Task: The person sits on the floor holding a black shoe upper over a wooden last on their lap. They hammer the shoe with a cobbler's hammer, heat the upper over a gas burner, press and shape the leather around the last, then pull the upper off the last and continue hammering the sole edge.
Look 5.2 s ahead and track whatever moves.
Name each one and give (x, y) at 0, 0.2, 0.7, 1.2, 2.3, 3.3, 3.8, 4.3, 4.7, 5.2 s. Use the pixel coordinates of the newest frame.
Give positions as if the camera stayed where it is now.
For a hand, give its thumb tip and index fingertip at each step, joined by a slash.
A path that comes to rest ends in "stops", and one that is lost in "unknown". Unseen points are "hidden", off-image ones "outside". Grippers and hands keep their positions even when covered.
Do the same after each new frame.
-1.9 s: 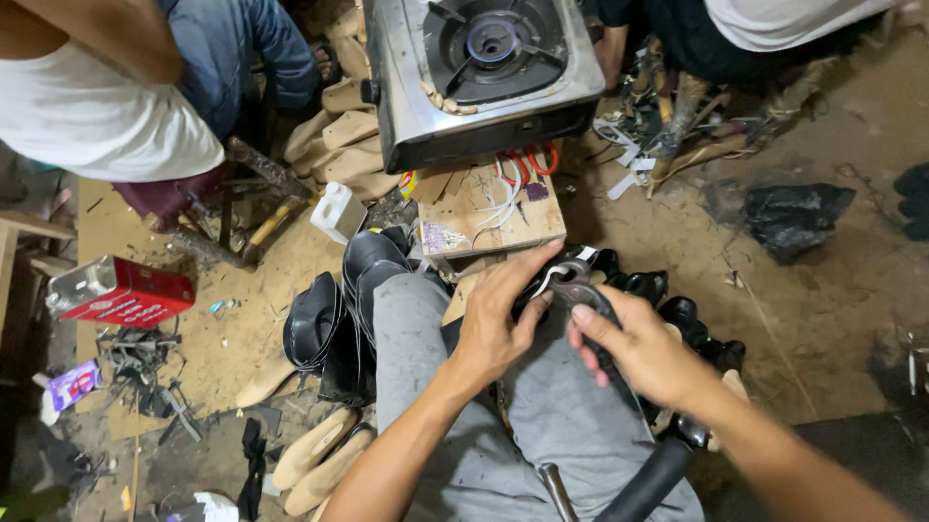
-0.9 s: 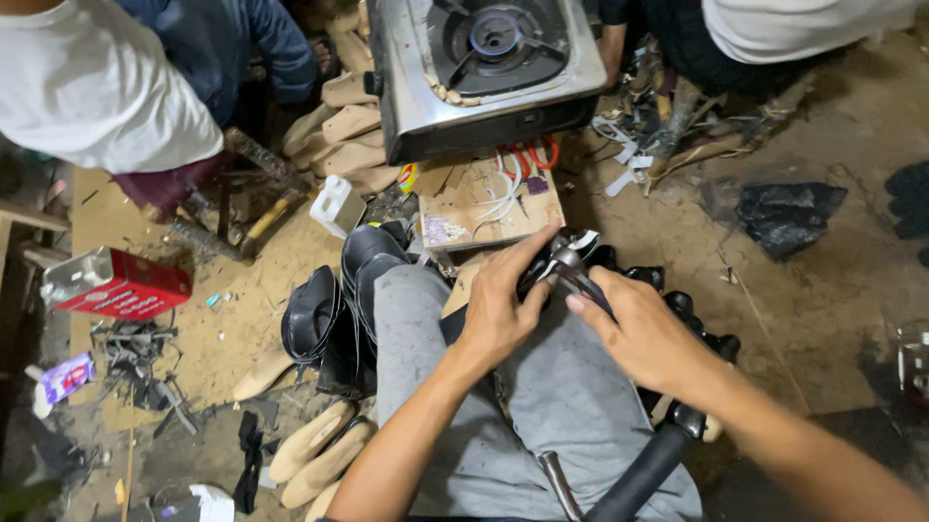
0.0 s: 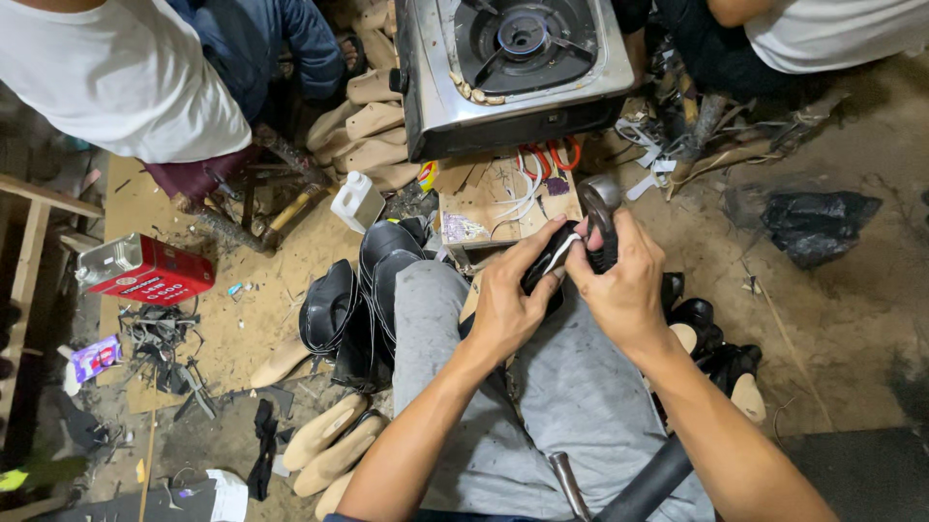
black shoe on a wooden last: (523, 278) (524, 276) (518, 287) (518, 286) (529, 296) (542, 295) (542, 294) (541, 301) (543, 310) (525, 345)
metal lasting pincers: (601, 229) (594, 226) (589, 276) (571, 269) (581, 264) (597, 258) (593, 267) (596, 275) (600, 293) (559, 505)
cobbler's hammer with black handle: (646, 486) (646, 486) (646, 486) (646, 486) (646, 486) (646, 486) (646, 486) (646, 486) (646, 486) (640, 512)
left hand: (557, 275)/(560, 219) (557, 275)/(563, 216) (550, 275)/(554, 220) (533, 262)/(539, 212) (543, 256)/(547, 220) (559, 246)/(564, 225) (558, 250)/(573, 227) (561, 252)/(578, 233) (574, 266)/(587, 248) (513, 257)/(538, 248)
right hand: (577, 240)/(594, 234) (579, 234)/(595, 229) (627, 316)/(612, 296) (593, 290)/(593, 275) (603, 284)/(612, 269) (617, 289)/(625, 275) (604, 293)/(618, 276) (600, 299)/(605, 287) (597, 314)/(604, 294) (651, 502)/(620, 455)

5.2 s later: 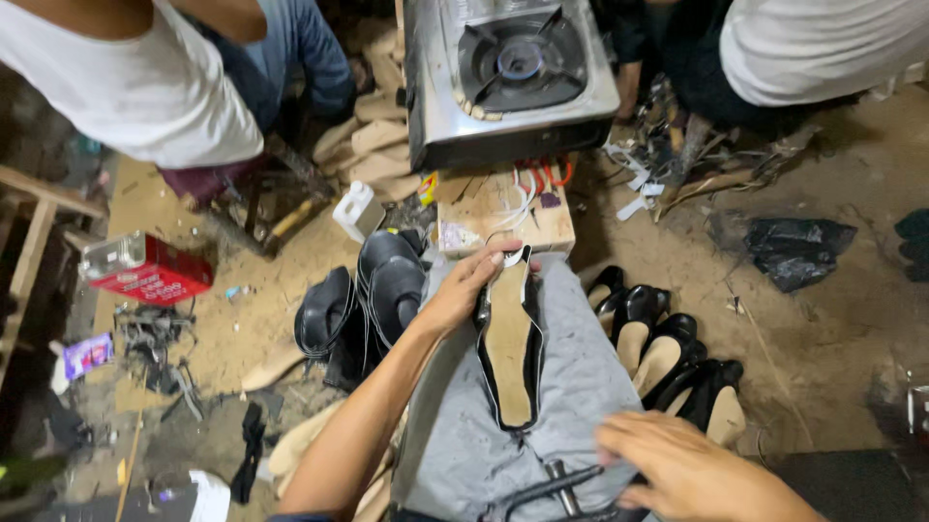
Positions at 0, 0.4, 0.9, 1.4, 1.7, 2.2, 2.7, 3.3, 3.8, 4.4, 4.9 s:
black shoe on a wooden last: (509, 336) (512, 353) (523, 350) (518, 360) (518, 364) (521, 366) (519, 348) (492, 299) (494, 296) (494, 319) (488, 321)
cobbler's hammer with black handle: (617, 507) (696, 517) (711, 332) (561, 329) (556, 339) (605, 287) (688, 302) (631, 318) (639, 332) (633, 307) (584, 304)
left hand: (501, 254)/(525, 247) (501, 282)/(523, 278) (534, 304)/(534, 280) (529, 311)/(529, 280) (524, 314)/(524, 276) (529, 312)/(531, 278) (521, 337)/(499, 302) (544, 304)/(540, 258) (536, 298)/(529, 258) (530, 298)/(521, 263) (526, 296)/(522, 272)
right hand: (624, 489)/(596, 444) (726, 508)/(704, 478) (605, 367)/(596, 347) (554, 352)/(567, 323) (564, 355)/(572, 334) (561, 313)/(576, 310) (643, 326)/(647, 314) (616, 332)/(624, 315) (594, 323)/(603, 315) (600, 304)/(598, 312) (566, 318)/(572, 318)

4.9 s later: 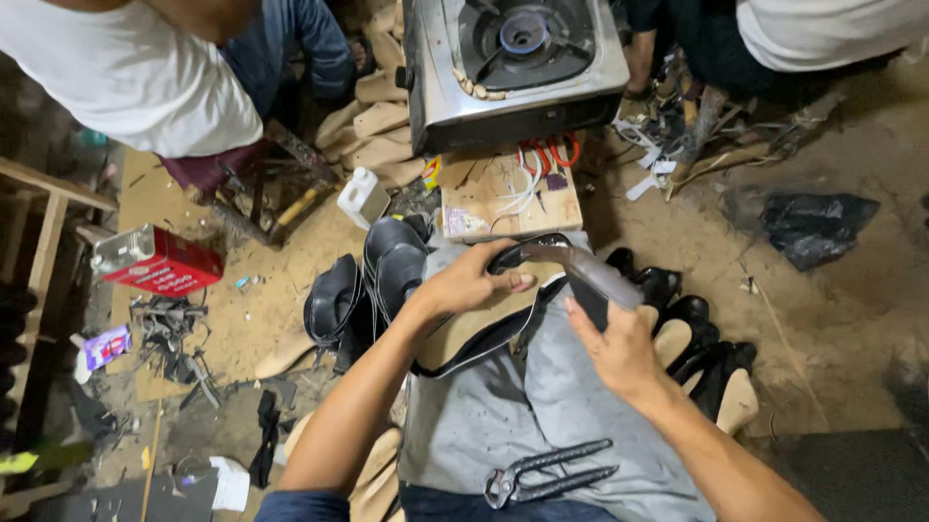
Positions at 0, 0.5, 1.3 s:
cobbler's hammer with black handle: (592, 290) (652, 291) (631, 283)
right hand: (573, 306)/(579, 306) (600, 286)/(605, 293) (595, 291)/(601, 293)

